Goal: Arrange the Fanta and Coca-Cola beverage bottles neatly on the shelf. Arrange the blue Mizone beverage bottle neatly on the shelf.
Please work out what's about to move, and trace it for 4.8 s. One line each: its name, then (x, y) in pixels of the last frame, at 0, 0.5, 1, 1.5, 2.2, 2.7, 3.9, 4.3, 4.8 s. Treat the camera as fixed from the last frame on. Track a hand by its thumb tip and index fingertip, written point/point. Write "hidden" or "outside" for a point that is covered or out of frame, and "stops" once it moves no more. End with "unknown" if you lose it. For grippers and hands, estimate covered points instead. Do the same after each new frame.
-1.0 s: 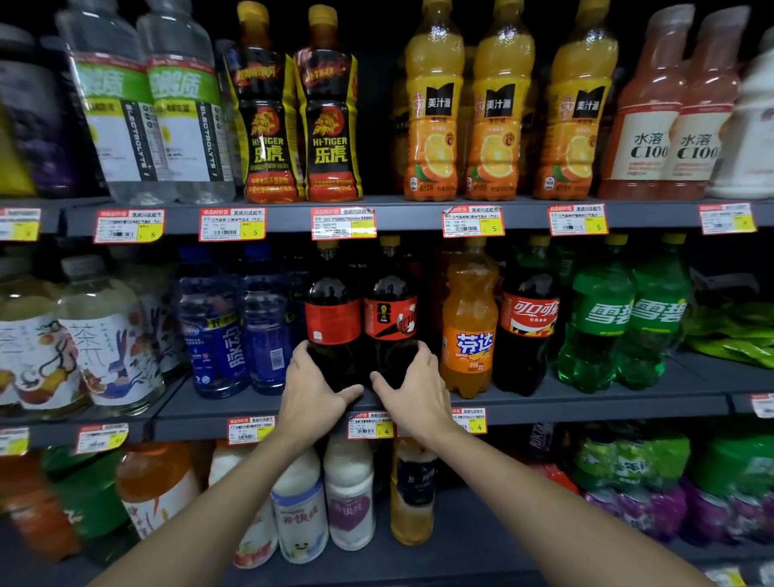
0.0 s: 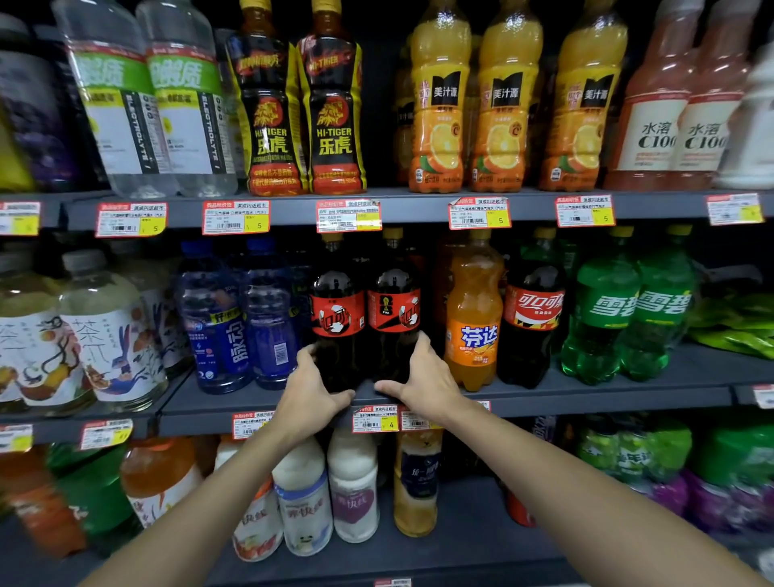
left hand: (356, 392)/(316, 346) (365, 395)/(333, 343) (362, 391)/(331, 349) (362, 389)/(331, 352) (362, 390)/(327, 347) (356, 394)/(326, 345) (250, 355)/(184, 336) (236, 360)/(187, 337) (232, 364)/(186, 337)
right hand: (373, 383)/(416, 333) (376, 392)/(417, 335) (376, 390)/(418, 336) (373, 380)/(417, 345) (372, 390)/(415, 348) (378, 391)/(412, 349) (254, 364)/(302, 337) (253, 371)/(297, 340) (250, 381)/(291, 346)

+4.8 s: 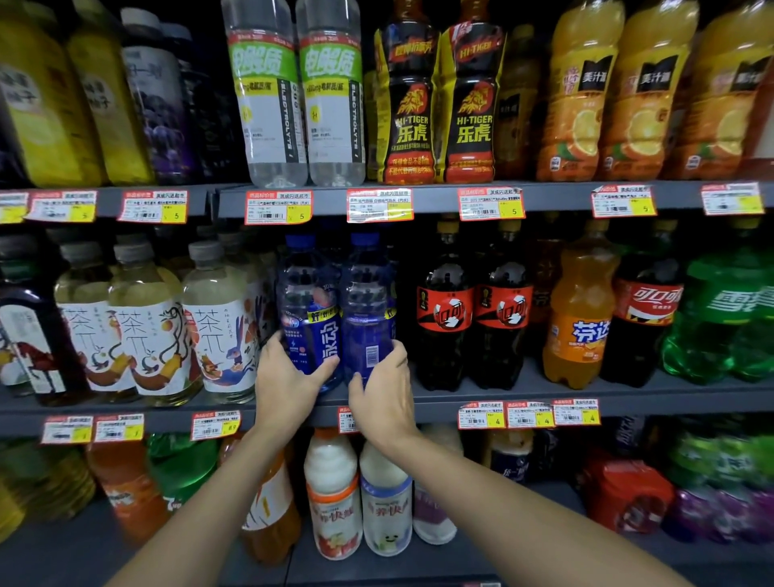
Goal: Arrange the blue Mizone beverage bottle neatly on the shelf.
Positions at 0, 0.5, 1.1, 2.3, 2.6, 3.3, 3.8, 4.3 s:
left hand: (333, 358)/(286, 330) (333, 358)/(284, 333) (334, 364)/(288, 334) (327, 400)/(298, 335) (326, 399)/(298, 337) (337, 382)/(296, 336) (330, 399)/(291, 328) (328, 398)/(291, 328)
right hand: (355, 374)/(392, 341) (353, 373)/(394, 347) (355, 381)/(395, 344) (356, 399)/(396, 338) stops

